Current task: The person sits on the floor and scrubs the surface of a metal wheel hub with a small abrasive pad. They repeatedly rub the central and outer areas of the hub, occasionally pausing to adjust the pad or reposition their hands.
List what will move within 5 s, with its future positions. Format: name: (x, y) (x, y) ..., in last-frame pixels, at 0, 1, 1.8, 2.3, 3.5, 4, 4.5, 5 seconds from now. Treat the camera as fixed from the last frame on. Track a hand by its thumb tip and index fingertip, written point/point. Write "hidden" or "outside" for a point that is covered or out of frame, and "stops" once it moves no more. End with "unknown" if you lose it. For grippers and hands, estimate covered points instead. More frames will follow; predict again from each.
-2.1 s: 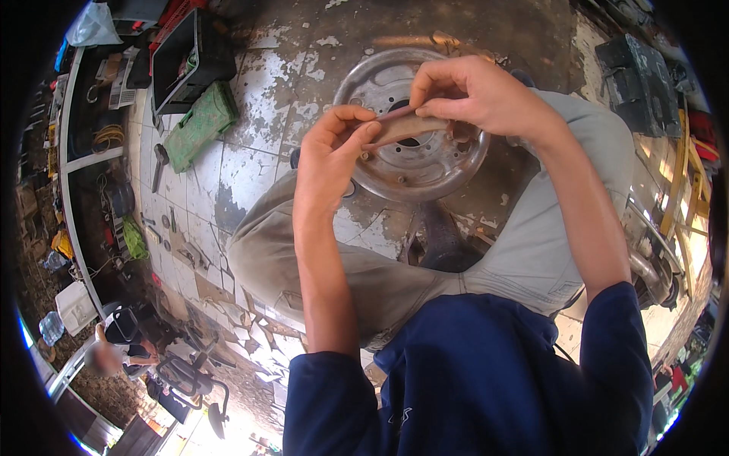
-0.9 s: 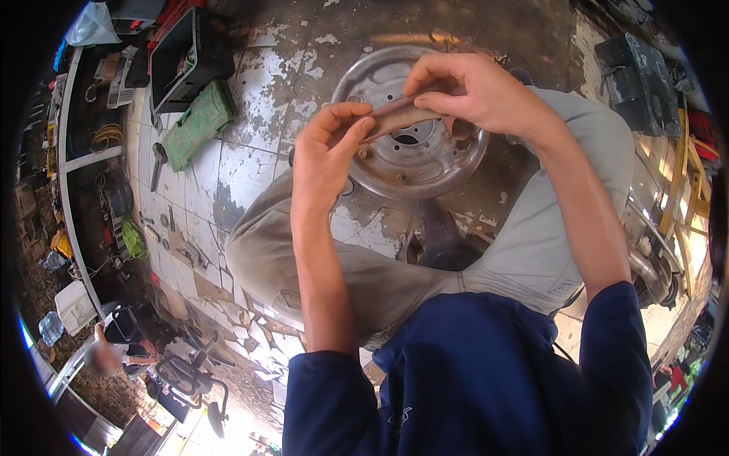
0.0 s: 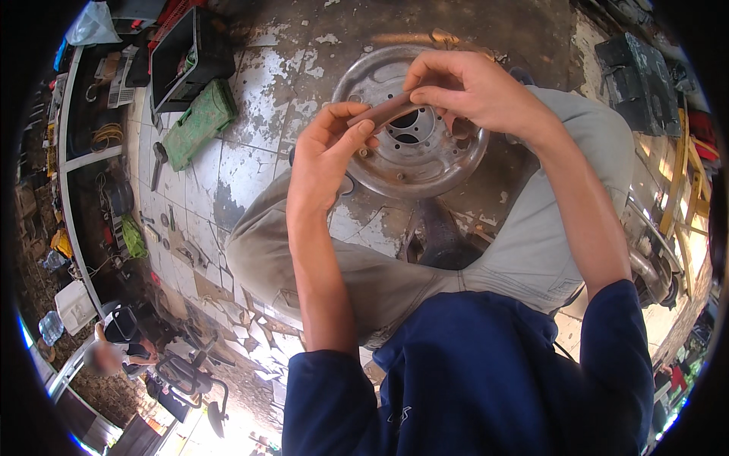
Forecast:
folded brown sandpaper piece: (387, 111) (387, 109) (394, 120) (396, 125) (389, 111) (386, 106) (383, 103) (394, 120)
left hand: (366, 124)/(366, 110) (365, 123)/(366, 108) (375, 134)/(382, 117) (386, 130)/(388, 113) (367, 117)/(366, 112) (365, 115)/(364, 106) (360, 116)/(358, 105) (387, 125)/(384, 115)
right hand: (417, 97)/(413, 94) (414, 104)/(400, 98) (418, 122)/(414, 121) (416, 132)/(410, 120) (414, 113)/(403, 103) (409, 102)/(398, 96) (410, 102)/(403, 95) (406, 123)/(397, 112)

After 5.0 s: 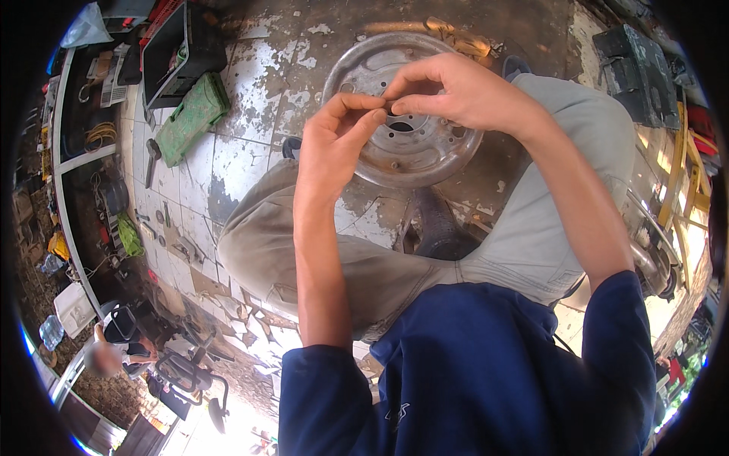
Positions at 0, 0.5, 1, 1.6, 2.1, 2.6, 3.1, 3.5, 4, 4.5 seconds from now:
folded brown sandpaper piece: (387, 107) (383, 106) (390, 123) hidden hidden hidden hidden hidden hidden hidden
left hand: (380, 112)/(378, 102) (381, 113)/(376, 100) (296, 37)/(291, 31) (275, 8)/(277, 6) (284, 11)/(285, 12) (322, 24)/(317, 26) (353, 12)/(341, 8) (378, 27)/(374, 18) (396, 40)/(395, 33) (399, 29)/(386, 19)
right hand: (400, 109)/(391, 99) (395, 118)/(393, 105) (399, 130)/(391, 118) (373, 123)/(368, 116) (372, 125)/(361, 119) (367, 125)/(358, 116) (368, 129)/(365, 124) stops

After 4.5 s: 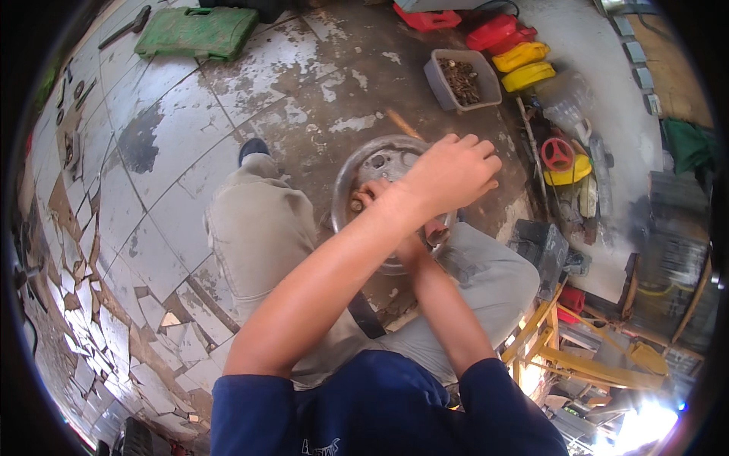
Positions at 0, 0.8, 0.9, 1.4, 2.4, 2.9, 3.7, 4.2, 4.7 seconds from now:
left hand: (488, 183)/(485, 169) (493, 186)/(489, 175) (468, 189)/(463, 176) (432, 202)/(422, 184) (434, 198)/(428, 182) (443, 204)/(435, 187) (447, 203)/(437, 188) (429, 196)/(423, 179) (406, 192)/(398, 175)
right hand: (359, 197)/(361, 194) (357, 195)/(364, 177) (355, 202)/(358, 184) (364, 203)/(365, 191) (359, 198)/(362, 196) (360, 202)/(362, 201) (360, 204)/(363, 202) (358, 196)/(361, 190) (359, 199)/(360, 192)

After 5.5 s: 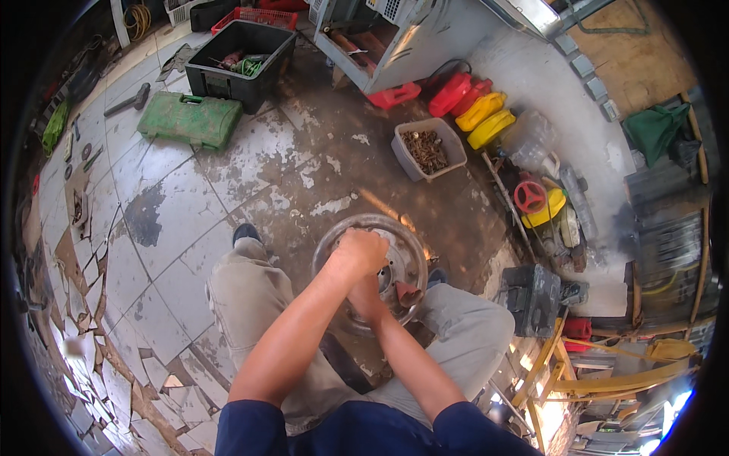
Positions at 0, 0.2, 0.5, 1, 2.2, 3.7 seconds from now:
left hand: (383, 265)/(376, 250) (384, 264)/(375, 250) (384, 263)/(374, 251) (385, 262)/(375, 249) (384, 262)/(378, 252) (413, 247)/(408, 244)
right hand: (342, 271)/(341, 265) (342, 270)/(341, 262) (342, 271)/(340, 265) (336, 271)/(339, 254) (336, 278)/(341, 264) (423, 242)/(420, 237)

